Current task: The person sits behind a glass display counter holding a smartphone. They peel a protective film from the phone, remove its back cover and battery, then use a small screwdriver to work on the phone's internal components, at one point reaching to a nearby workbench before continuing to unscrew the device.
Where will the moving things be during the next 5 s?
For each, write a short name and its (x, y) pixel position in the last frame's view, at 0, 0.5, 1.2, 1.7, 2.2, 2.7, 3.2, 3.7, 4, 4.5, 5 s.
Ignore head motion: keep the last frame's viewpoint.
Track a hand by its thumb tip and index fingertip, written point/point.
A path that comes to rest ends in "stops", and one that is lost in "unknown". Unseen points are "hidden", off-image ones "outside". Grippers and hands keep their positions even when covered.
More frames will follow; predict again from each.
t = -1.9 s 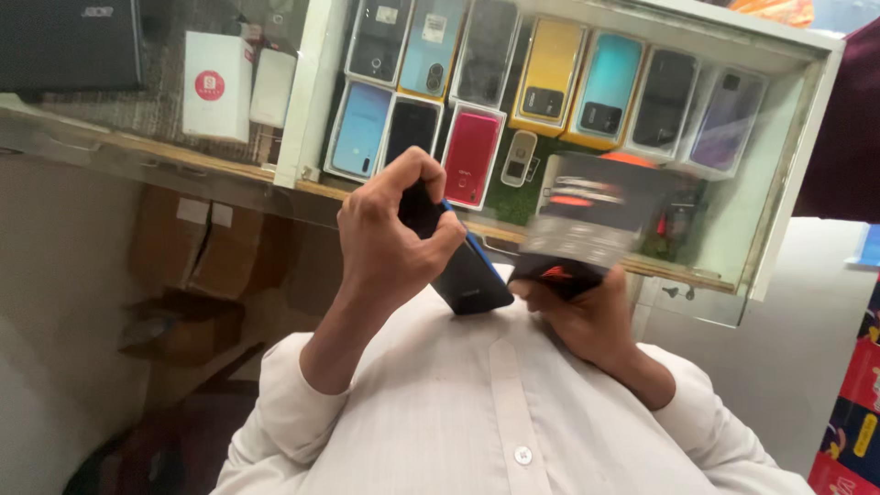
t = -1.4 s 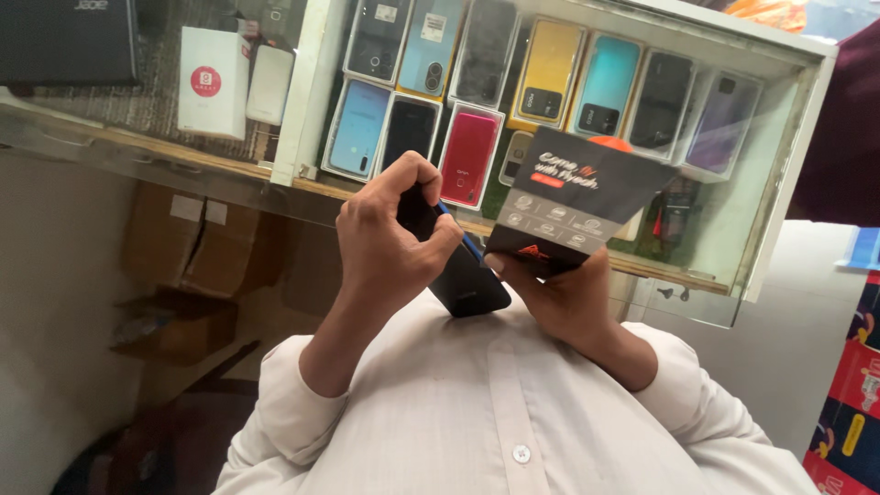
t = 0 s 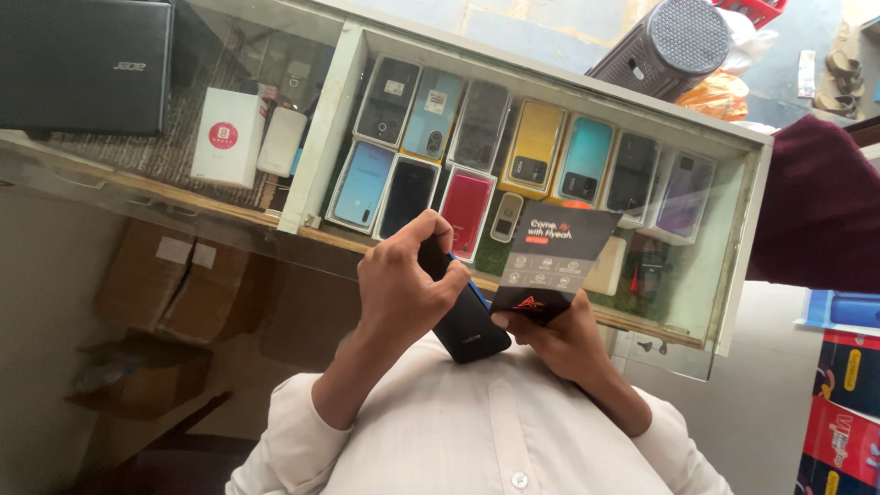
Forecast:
black smartphone with blue edges: (461, 309) (465, 320) (442, 305) (491, 327) (521, 336) (533, 353) (458, 315) (483, 308) (515, 323) (491, 318) (487, 292)
black printed Flyeah card: (553, 261) (545, 280) (529, 227) (562, 234) (577, 248) (559, 261) (546, 256) (603, 295) (595, 255) (603, 288) (580, 228)
left hand: (457, 262)/(442, 250) (464, 269)/(455, 258) (426, 282)/(406, 251) (481, 308)/(457, 288) (538, 302)/(515, 302) (539, 319)/(524, 322) (471, 282)/(448, 284) (499, 274)/(481, 275) (531, 289)/(511, 283) (507, 281)/(491, 279) (484, 337)/(485, 264)
right hand: (497, 319)/(503, 309) (509, 346)/(512, 329) (504, 295)/(505, 284) (545, 309)/(549, 295) (555, 316)/(557, 306) (554, 331)/(556, 315) (496, 305)/(504, 286) (523, 311)/(527, 314) (537, 304)/(552, 294) (532, 312)/(537, 313) (520, 270)/(530, 268)

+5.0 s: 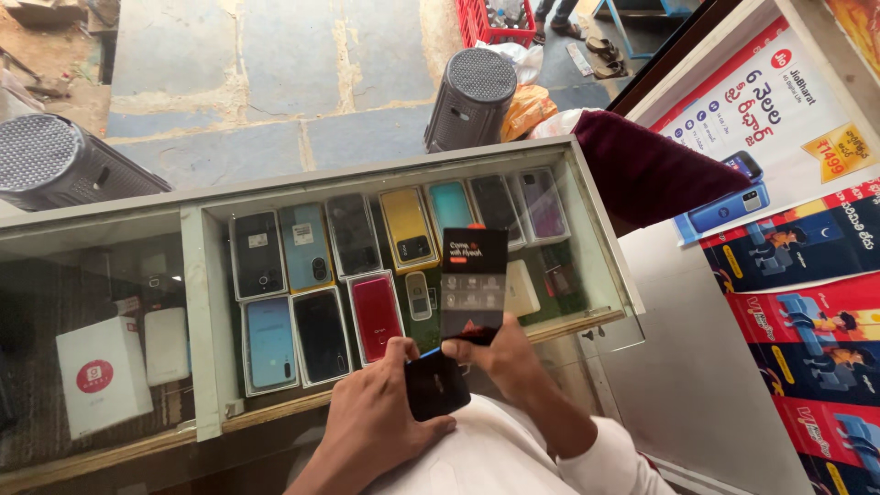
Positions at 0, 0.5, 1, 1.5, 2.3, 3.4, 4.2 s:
black smartphone with blue edges: (428, 386) (433, 373) (441, 371) (443, 369) (440, 365) (478, 331) (464, 348)
black printed Flyeah card: (473, 285) (454, 270) (495, 285) (496, 285) (514, 310) (569, 276) (506, 312)
left hand: (446, 430)/(413, 361) (436, 397)/(414, 336) (449, 394)/(427, 337) (454, 390)/(426, 340) (462, 381)/(426, 337) (487, 344)/(465, 305) (484, 353)/(457, 310)
right hand: (446, 348)/(454, 339) (439, 339)/(440, 325) (451, 339)/(457, 326) (450, 338)/(456, 325) (459, 340)/(465, 331) (493, 316)/(503, 298) (479, 333)/(481, 308)

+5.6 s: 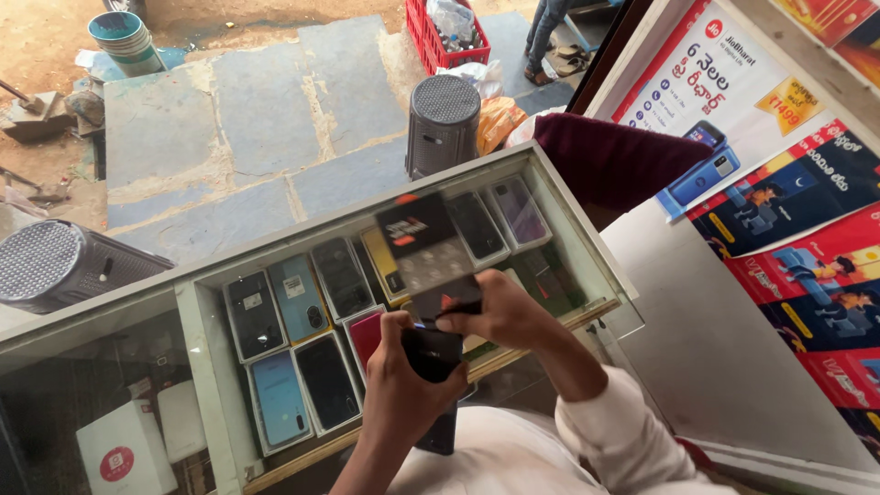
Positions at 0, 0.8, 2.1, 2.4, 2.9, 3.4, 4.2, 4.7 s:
black smartphone with blue edges: (435, 374) (437, 384) (431, 398) (431, 399) (432, 403) (429, 404) (425, 398) (425, 395)
black printed Flyeah card: (429, 256) (462, 276) (407, 268) (407, 265) (466, 277) (418, 268) (453, 270) (469, 272)
left hand: (465, 366)/(413, 325) (467, 370)/(415, 339) (449, 359)/(392, 340) (448, 355)/(393, 334) (449, 361)/(400, 342) (439, 365)/(387, 347) (437, 356)/(391, 342) (437, 356)/(389, 343)
right hand: (441, 328)/(446, 317) (452, 341)/(452, 331) (412, 331)/(421, 328) (410, 328)/(414, 327) (432, 330)/(435, 337) (408, 328)/(410, 330) (421, 330)/(420, 318) (425, 330)/(429, 318)

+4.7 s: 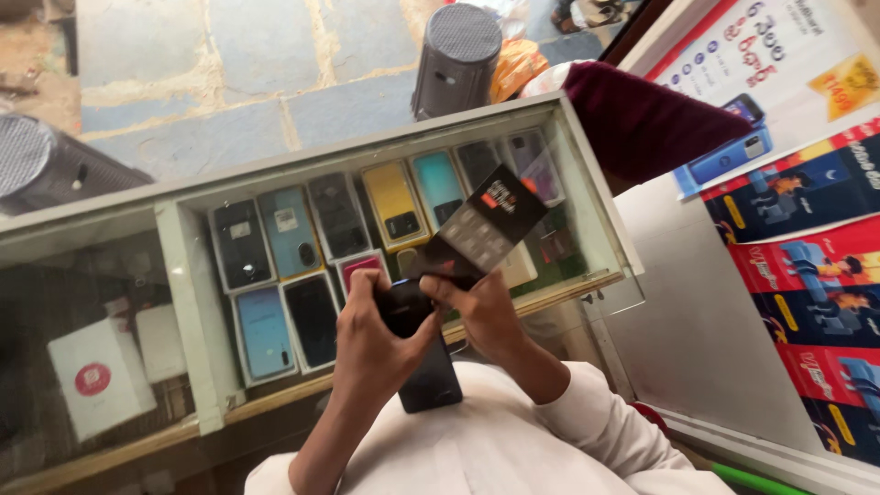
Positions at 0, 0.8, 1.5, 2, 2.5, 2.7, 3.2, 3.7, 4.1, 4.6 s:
black smartphone with blue edges: (422, 351) (413, 349) (412, 344) (411, 347) (403, 349) stops
black printed Flyeah card: (481, 228) (496, 243) (498, 245) (485, 247) (466, 272) (463, 273) (464, 287) (474, 293) (475, 289) (487, 288)
left hand: (439, 313)/(388, 293) (402, 274)/(391, 287) (393, 270)/(412, 276) (398, 278)/(408, 287) (401, 289)/(396, 279) (390, 293)/(394, 288) (385, 298)/(390, 300) (377, 308)/(379, 319) (370, 310)/(372, 321) (377, 307)/(378, 318)
right hand: (427, 284)/(432, 271) (434, 301)/(439, 285) (439, 305)/(438, 305) (432, 313)/(435, 313) (429, 338)/(437, 328) (429, 338)/(433, 329) (430, 349)/(433, 334) (434, 352)/(439, 333) (434, 350)/(439, 333) (448, 348)/(450, 340)

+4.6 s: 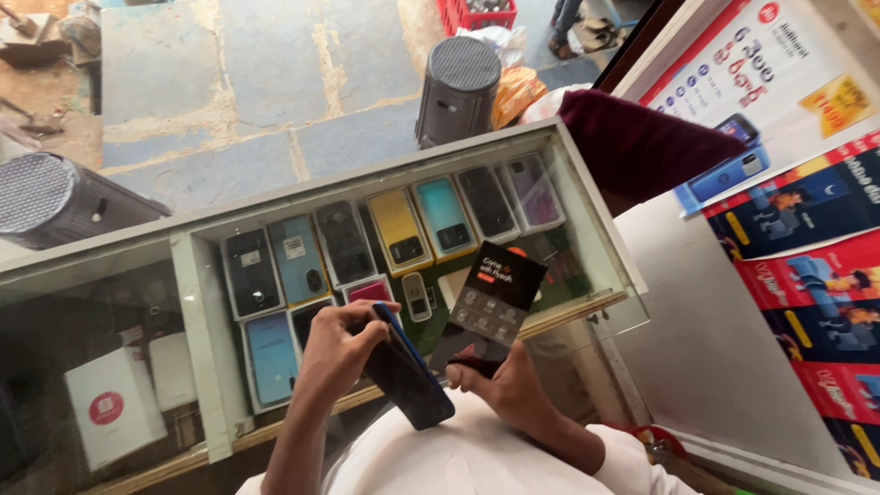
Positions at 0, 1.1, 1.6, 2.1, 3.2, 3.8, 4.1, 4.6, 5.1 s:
black smartphone with blue edges: (403, 370) (402, 371) (399, 379) (394, 381) (386, 384) (388, 384) (389, 386) (398, 393) (393, 394)
black printed Flyeah card: (490, 311) (485, 315) (484, 317) (476, 320) (473, 319) (457, 318) (462, 321) (457, 351) (460, 341)
left hand: (381, 332)/(383, 342) (393, 322)/(389, 338) (383, 339)/(381, 353) (371, 349)/(380, 362) (374, 349)/(378, 362) (375, 346)/(374, 366) (378, 345)/(379, 358) (379, 356)/(373, 376) (377, 350)/(374, 377)
right hand: (452, 371)/(455, 363) (447, 376)/(452, 358) (450, 386)/(453, 374) (443, 391)/(443, 379) (432, 390)/(438, 376) (421, 391)/(423, 373) (434, 400)/(435, 385) (438, 414)/(429, 387) (444, 413)/(444, 401)

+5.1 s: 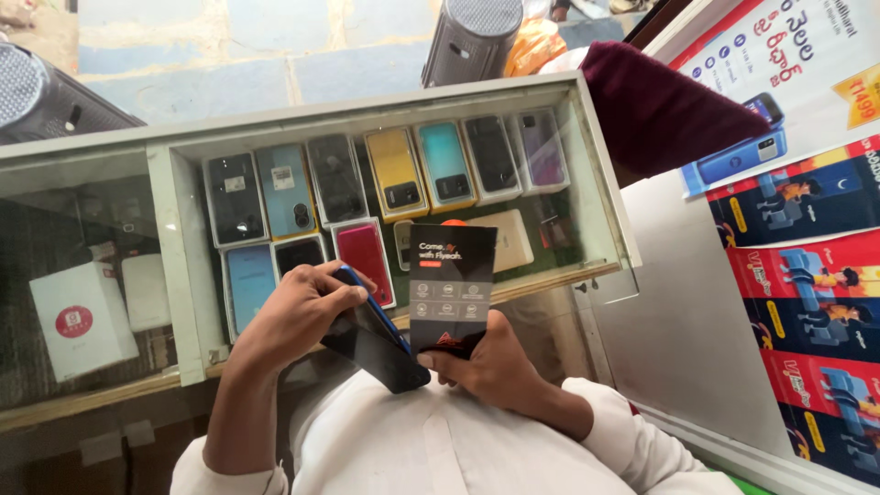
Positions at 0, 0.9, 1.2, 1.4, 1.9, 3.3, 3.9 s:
black smartphone with blue edges: (375, 337) (379, 330) (389, 325) (391, 323) (388, 320) (388, 310) (392, 304)
black printed Flyeah card: (451, 290) (636, 299) hidden hidden hidden (555, 225) (510, 235)
left hand: (363, 292)/(357, 318) (367, 284)/(371, 301) (377, 279)/(379, 295) (381, 274)/(381, 288) (373, 276)/(376, 290) (376, 285)/(365, 284) (383, 268)/(378, 272)
right hand: (425, 361)/(426, 349) (551, 295)/(544, 287) outside/(800, 484) outside outside/(771, 465) (547, 254)/(573, 220) (436, 295)/(436, 260)

